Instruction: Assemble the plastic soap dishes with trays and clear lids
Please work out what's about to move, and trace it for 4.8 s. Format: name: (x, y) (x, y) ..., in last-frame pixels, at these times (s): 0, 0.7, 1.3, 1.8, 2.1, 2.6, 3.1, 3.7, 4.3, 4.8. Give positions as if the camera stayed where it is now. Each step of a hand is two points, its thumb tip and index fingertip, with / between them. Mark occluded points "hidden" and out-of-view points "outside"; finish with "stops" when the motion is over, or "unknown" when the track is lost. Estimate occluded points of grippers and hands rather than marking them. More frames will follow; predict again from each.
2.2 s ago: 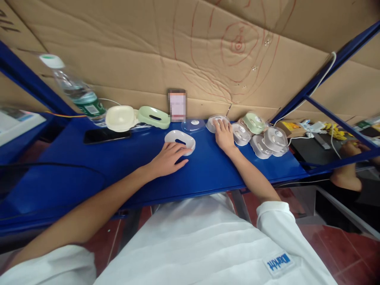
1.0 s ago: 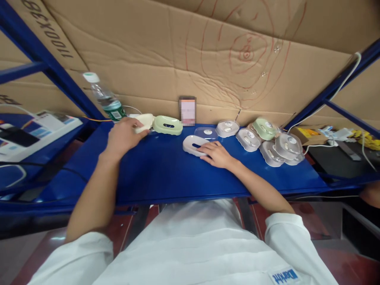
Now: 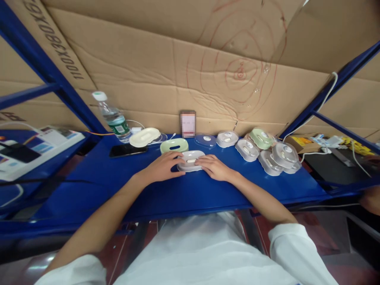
white slotted soap tray: (191, 160) (201, 156) (195, 160) (196, 160) (195, 159) (194, 161) (193, 160) (199, 164) (198, 163) (239, 135)
green slotted soap tray: (174, 146) (176, 145) (184, 146) (166, 148) stops
clear plastic lid: (206, 140) (206, 140) (206, 140) (208, 145) (208, 145) (192, 155) (191, 155) (198, 160) (197, 159) (239, 131)
left hand: (184, 170)/(186, 164) (172, 153)/(174, 150) (180, 154)/(182, 151) (182, 160)/(187, 157) (189, 167)/(189, 161) (189, 167)/(190, 154) (191, 167)/(189, 155) (192, 174)/(191, 160) (191, 171)/(191, 157) (174, 156)/(173, 146)
right hand: (202, 167)/(193, 166) (203, 169)/(202, 161) (206, 159)/(203, 144) (211, 156)/(210, 144) (213, 151)/(210, 144) (204, 164)/(198, 158) (202, 166)/(194, 157) (214, 149)/(213, 140) (201, 174)/(196, 156) (237, 138)/(242, 128)

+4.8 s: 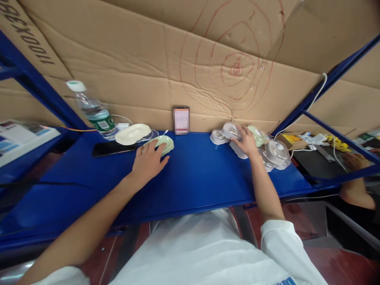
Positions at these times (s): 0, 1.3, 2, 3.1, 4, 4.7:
green slotted soap tray: (159, 146) (192, 156) (200, 148) (200, 145) (183, 157) (186, 157)
cream soap dish base: (132, 134) (162, 144) (183, 158) (180, 161) (180, 161) hidden
clear plastic lid: (148, 135) (148, 135) (148, 135) (140, 135) (149, 134) (184, 152)
left hand: (166, 155)/(165, 145) (160, 154)/(161, 151) (180, 168)/(184, 163) (143, 137)/(137, 125) (154, 138)/(152, 129) (184, 168)/(190, 158)
right hand: (231, 137)/(236, 126) (197, 167)/(190, 160) (203, 156)/(199, 152) (205, 151)/(200, 149) (193, 161)/(186, 158) (195, 165)/(192, 148)

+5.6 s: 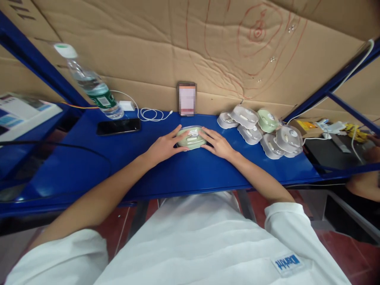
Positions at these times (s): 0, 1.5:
green slotted soap tray: (192, 139) (230, 136)
clear plastic lid: (192, 134) (231, 132)
left hand: (187, 148)/(188, 132) (186, 151)/(190, 145)
right hand: (202, 146)/(197, 133) (224, 141)/(219, 129)

